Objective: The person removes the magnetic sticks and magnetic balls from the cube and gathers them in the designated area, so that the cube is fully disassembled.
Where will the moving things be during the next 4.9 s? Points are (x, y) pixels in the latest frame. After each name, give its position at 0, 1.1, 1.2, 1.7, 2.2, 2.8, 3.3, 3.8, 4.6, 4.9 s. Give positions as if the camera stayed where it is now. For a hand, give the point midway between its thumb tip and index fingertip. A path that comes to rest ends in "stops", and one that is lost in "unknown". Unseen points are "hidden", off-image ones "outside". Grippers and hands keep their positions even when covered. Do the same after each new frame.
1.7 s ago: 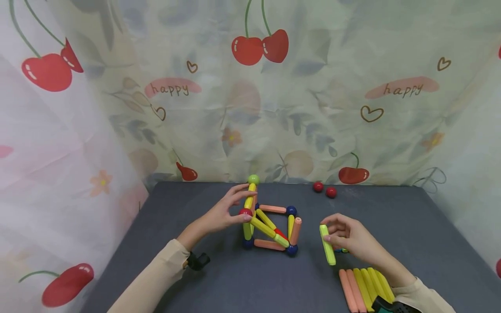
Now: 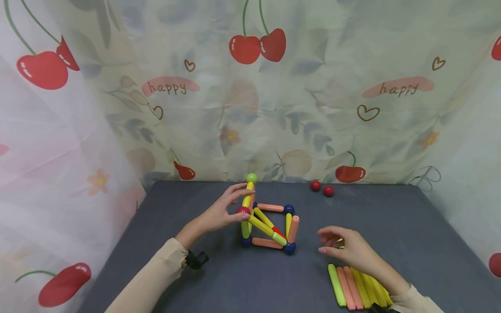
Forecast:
long pink magnetic stick: (293, 230) (296, 227) (302, 229) (371, 255) (391, 277) (389, 281) (389, 282) (381, 268) stops
red magnetic ball: (243, 211) (243, 211) (243, 211) (243, 211) (243, 211) (243, 211) (243, 211) (243, 211) (248, 217) (259, 219)
left hand: (253, 201) (253, 202) (253, 202) (253, 201) (253, 202) (253, 201) (253, 201) (250, 183) (254, 178) (249, 182)
right hand: (314, 240) (290, 222) (296, 221) (358, 238) (378, 259) (378, 263) (376, 263) (322, 216) (247, 220) (257, 221)

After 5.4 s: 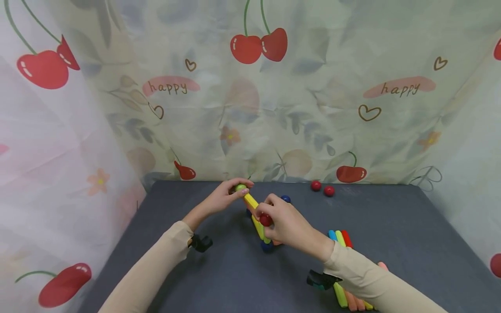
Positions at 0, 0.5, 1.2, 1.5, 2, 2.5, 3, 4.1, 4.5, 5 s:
red magnetic ball: (265, 219) (268, 220) (267, 221) (267, 221) (267, 220) (268, 221) (269, 215) (341, 187) (341, 190) (341, 191)
right hand: (261, 221) (263, 220) (262, 221) (262, 222) (262, 221) (263, 221) (263, 214) (336, 184) stops

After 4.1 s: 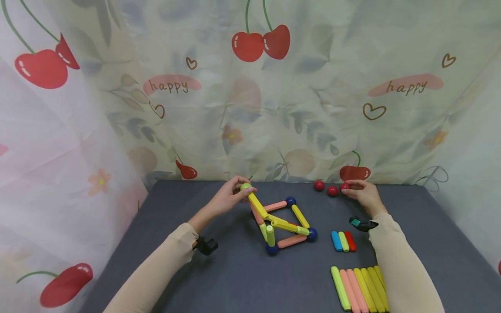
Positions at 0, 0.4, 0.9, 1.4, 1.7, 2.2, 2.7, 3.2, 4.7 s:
long yellow magnetic stick: (258, 205) (258, 206) (257, 205) (259, 204) (261, 204) (262, 205) (261, 205) (263, 204) (310, 224)
right hand: (340, 184) (338, 188) (340, 187) (330, 167) (293, 169) (258, 190) (255, 191) (257, 192) (301, 210)

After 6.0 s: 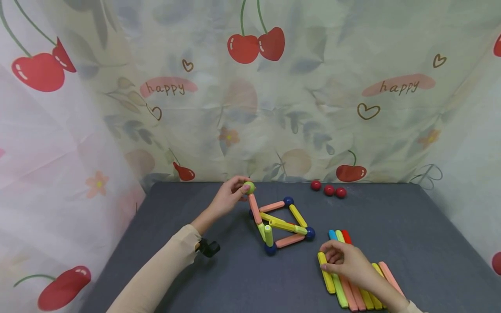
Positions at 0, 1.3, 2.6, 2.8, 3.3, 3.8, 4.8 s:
long yellow magnetic stick: (326, 272) (330, 286) stops
right hand: (317, 257) (322, 268) (281, 222) (278, 222) stops

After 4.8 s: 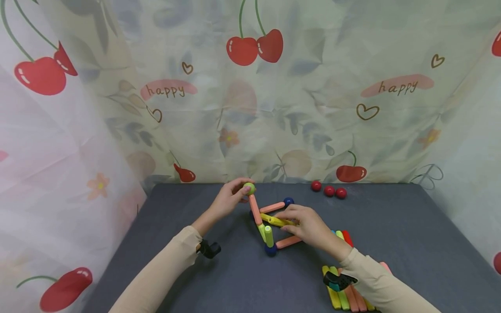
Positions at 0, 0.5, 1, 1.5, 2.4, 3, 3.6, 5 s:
long yellow magnetic stick: (279, 222) (281, 217) (291, 213) (310, 239) (320, 272) (323, 285) stops
right hand: (277, 221) (277, 216) (285, 210) (302, 225) (310, 258) (314, 270) (312, 256) (292, 225)

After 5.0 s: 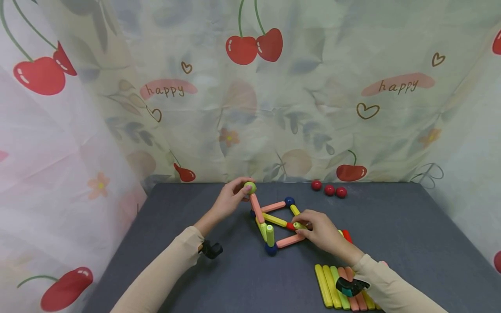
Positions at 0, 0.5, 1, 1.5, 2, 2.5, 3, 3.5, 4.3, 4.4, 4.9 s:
short lime green magnetic stick: (298, 226) (299, 225) (299, 224) (299, 224) (299, 221) (304, 220) (336, 219) (354, 231) (355, 237) stops
right hand: (292, 225) (292, 224) (293, 223) (293, 222) (293, 219) (298, 215) (325, 211) (344, 221) (346, 227) stops

